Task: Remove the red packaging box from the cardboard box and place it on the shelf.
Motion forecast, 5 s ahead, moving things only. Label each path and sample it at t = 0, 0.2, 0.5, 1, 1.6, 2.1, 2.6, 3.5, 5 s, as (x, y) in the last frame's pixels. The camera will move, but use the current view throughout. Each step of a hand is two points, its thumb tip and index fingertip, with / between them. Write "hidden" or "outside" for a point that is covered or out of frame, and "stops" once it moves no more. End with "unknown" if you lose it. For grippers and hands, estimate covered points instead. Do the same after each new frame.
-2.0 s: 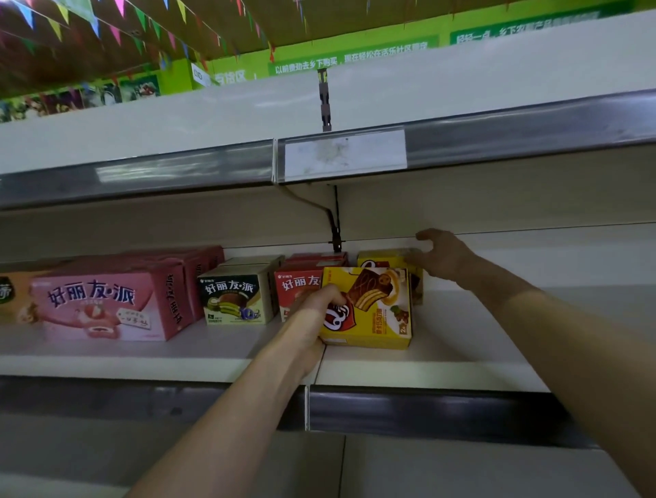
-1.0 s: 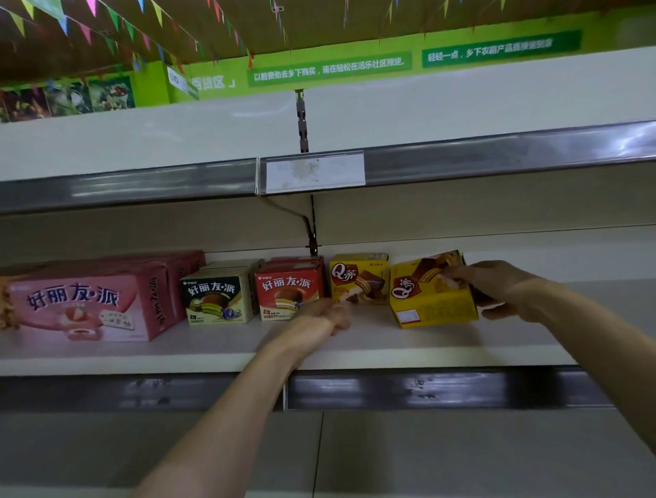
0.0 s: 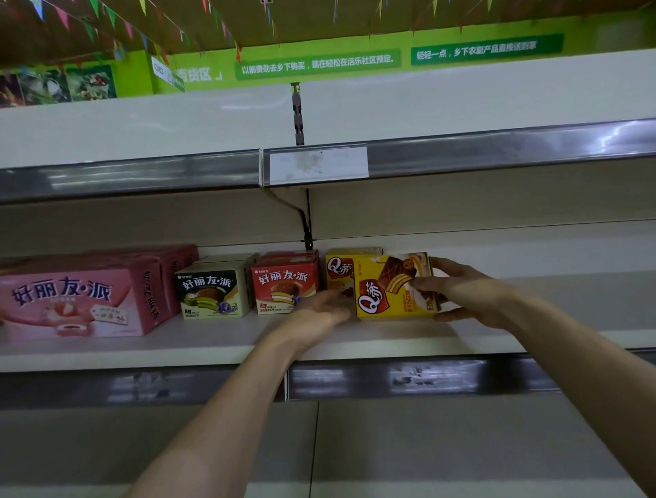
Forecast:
small yellow Q cake box: (395, 285) (385, 293) (369, 289) (361, 284) (365, 297) (352, 291) (356, 283) (359, 285) (365, 293)
left hand: (348, 312)/(343, 291) (360, 308)/(357, 296) (360, 303)/(351, 291) (316, 257)/(345, 285) (328, 321)/(341, 282) (357, 284)/(338, 271) (358, 307)/(350, 283) (346, 289)/(344, 244) (209, 364)/(203, 326)
right hand: (412, 281)/(414, 263) (402, 293)/(404, 267) (389, 293)/(390, 265) (380, 305)/(380, 258) (391, 316)/(389, 277) (381, 308)/(384, 274) (363, 298)/(374, 272) (369, 302)/(377, 260) (242, 359)/(234, 344)

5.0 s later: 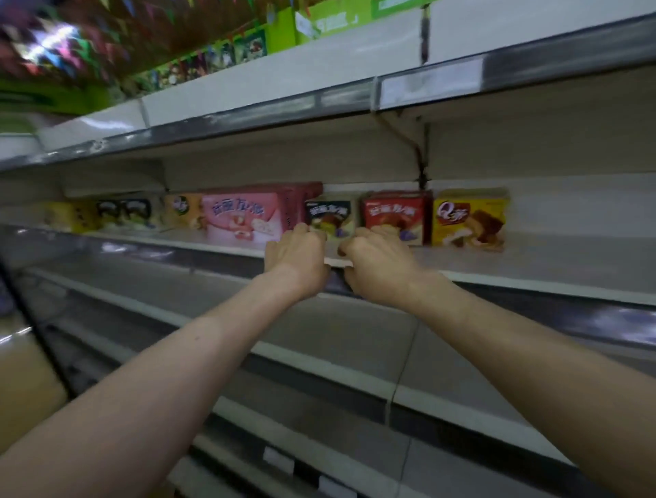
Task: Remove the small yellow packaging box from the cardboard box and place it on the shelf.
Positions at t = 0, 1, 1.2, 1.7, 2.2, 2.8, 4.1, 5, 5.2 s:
right hand: (349, 261)/(344, 251) outside unknown

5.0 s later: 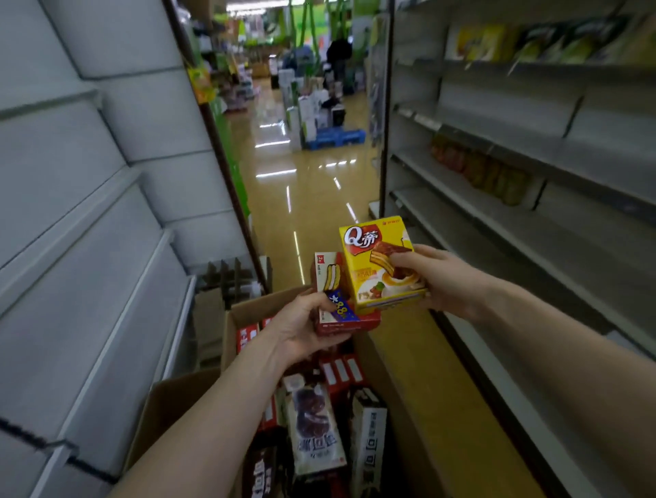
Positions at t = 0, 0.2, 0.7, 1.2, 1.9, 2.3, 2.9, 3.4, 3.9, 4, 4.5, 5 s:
small yellow Q cake box: (382, 262) (449, 232) outside hidden hidden hidden hidden hidden hidden hidden hidden hidden
red choco pie box: (341, 296) (401, 263) outside outside hidden hidden outside hidden hidden hidden hidden hidden
left hand: (339, 315)/(344, 293) (393, 284)/(401, 264) outside outside unknown
right hand: (387, 257)/(384, 253) (462, 230)/(458, 217) outside unknown

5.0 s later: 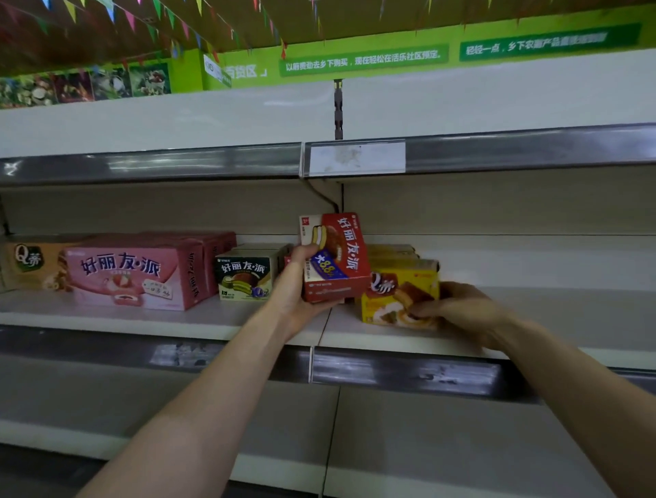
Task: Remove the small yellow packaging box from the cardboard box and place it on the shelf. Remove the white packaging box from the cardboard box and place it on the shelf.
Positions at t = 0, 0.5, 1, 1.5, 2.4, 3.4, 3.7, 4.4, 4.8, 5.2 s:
red choco pie box: (335, 257) (325, 272) (310, 259) (298, 275) (313, 289) (305, 286) stops
left hand: (324, 248)/(333, 253) (315, 263)/(320, 269) (298, 264)/(314, 253) (278, 292)/(278, 280) (291, 301)/(284, 245) (292, 303)/(285, 262) (183, 421)/(168, 378) unknown
right hand: (407, 314)/(411, 297) (399, 306)/(404, 297) (315, 282)/(328, 277) (314, 272)/(315, 240) (327, 284)/(319, 254) (305, 299)/(302, 277) (213, 424)/(214, 408) unknown

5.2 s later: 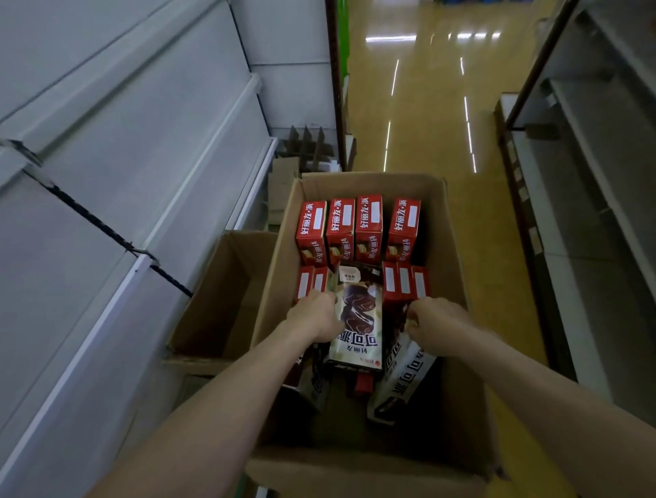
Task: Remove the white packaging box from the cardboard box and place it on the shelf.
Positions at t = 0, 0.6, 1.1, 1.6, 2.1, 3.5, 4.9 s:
long white and brown cocoa pie box: (403, 372) (403, 372) (400, 373) (412, 334) (372, 276) hidden hidden
left hand: (345, 325)/(339, 307) (397, 351)/(388, 328) (427, 361)/(405, 298) (394, 302)/(403, 306) (338, 246)/(373, 260) unknown
right hand: (412, 325)/(412, 332) (404, 341)/(407, 307) (396, 334)/(417, 313) (397, 294)/(396, 264) (385, 316)/(402, 286) unknown

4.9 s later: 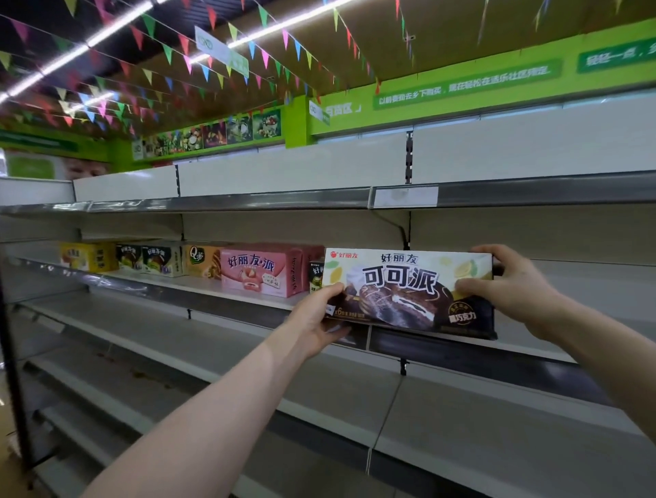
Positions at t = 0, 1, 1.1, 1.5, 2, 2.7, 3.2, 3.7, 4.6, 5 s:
long white and brown cocoa pie box: (409, 292) (605, 290) (608, 292) (586, 296) (555, 289) (560, 286) (573, 283) (558, 291) hidden hidden
left hand: (347, 289)/(346, 291) (515, 303)/(506, 303) (528, 311)/(513, 305) (526, 312)/(504, 304) (502, 301)/(469, 262) (507, 297)/(526, 252) (518, 289)/(511, 258) (384, 322)/(373, 299) unknown
right hand: (458, 287)/(465, 254) outside outside (646, 300)/(649, 273) (604, 284)/(609, 266) (561, 292)/(552, 257) (552, 292)/(534, 277) (408, 322)/(397, 313) unknown

